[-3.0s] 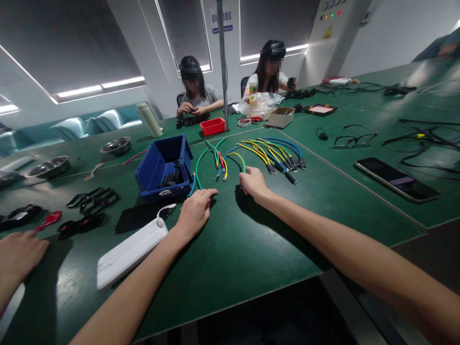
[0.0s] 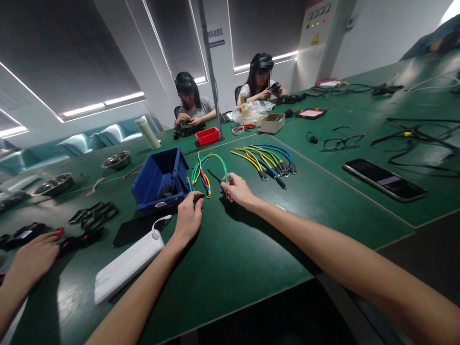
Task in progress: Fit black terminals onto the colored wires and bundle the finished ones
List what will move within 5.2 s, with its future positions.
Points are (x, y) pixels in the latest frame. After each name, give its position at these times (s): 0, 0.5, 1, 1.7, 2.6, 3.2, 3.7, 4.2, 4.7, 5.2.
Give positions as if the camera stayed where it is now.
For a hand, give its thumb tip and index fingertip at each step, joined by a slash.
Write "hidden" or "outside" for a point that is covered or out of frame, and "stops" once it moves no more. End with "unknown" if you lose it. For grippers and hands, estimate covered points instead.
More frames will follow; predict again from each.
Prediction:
green and yellow wire: (220, 159) (220, 159) (221, 161) (225, 156) (224, 159) (227, 158) (228, 158) (226, 159) (226, 159) (236, 156)
black terminal sleeve: hidden (199, 206) (205, 185) (205, 187) (212, 204) (212, 205) (212, 206) (212, 206) (212, 207) (207, 201)
left hand: (203, 199)/(204, 197) (206, 206)/(206, 203) (208, 188)/(210, 187) (207, 190)/(207, 190) (216, 204)/(216, 201) (218, 205)/(219, 201) (224, 210)/(226, 205) (221, 208)/(223, 202) (219, 207)/(221, 202) (215, 201)/(215, 198)

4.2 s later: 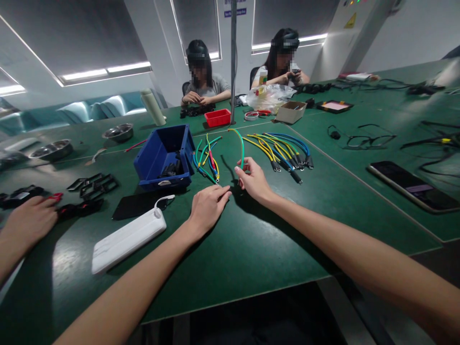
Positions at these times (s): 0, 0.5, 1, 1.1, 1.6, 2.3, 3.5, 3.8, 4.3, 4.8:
green and yellow wire: (242, 142) (243, 141) (256, 139) (263, 138) (261, 138) (264, 138) (258, 140) (257, 141) (254, 143) (253, 144)
left hand: (230, 194)/(233, 189) (229, 192)/(231, 188) (225, 186)/(225, 183) (226, 187)/(225, 182) (226, 186)/(224, 181) (224, 186)/(223, 180) (225, 188)/(225, 183) (226, 188)/(226, 184) stops
right hand: (236, 168)/(238, 166) (236, 169)/(239, 166) (236, 167)/(244, 165) (237, 167)/(245, 165) (231, 171)/(239, 169) (231, 172)/(238, 169) (231, 175)/(237, 171) (230, 176)/(237, 172) (229, 177)/(235, 175) (227, 182)/(234, 178)

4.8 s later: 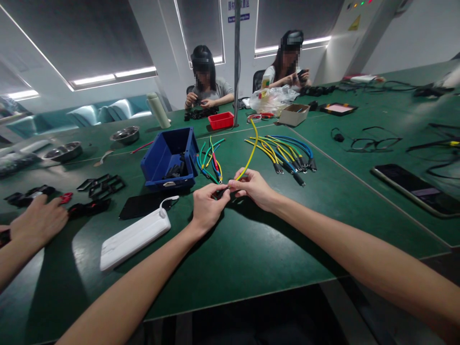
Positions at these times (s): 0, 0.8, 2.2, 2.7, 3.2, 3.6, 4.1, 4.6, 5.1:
green and yellow wire: (255, 147) (258, 150) (265, 153) (266, 152) (266, 153) (269, 154) (266, 153) (267, 153) (270, 155)
right hand: (230, 184)/(236, 180) (229, 187)/(233, 185) (235, 190)/(240, 188) stops

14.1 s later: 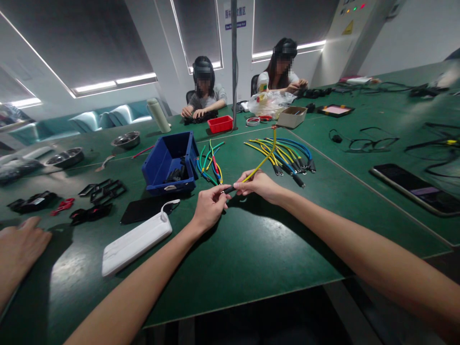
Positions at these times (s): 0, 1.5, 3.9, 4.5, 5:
green and yellow wire: (267, 158) (252, 159) (245, 164) stops
left hand: (228, 195)/(232, 187) (232, 196)/(234, 192) (229, 189)/(231, 195) stops

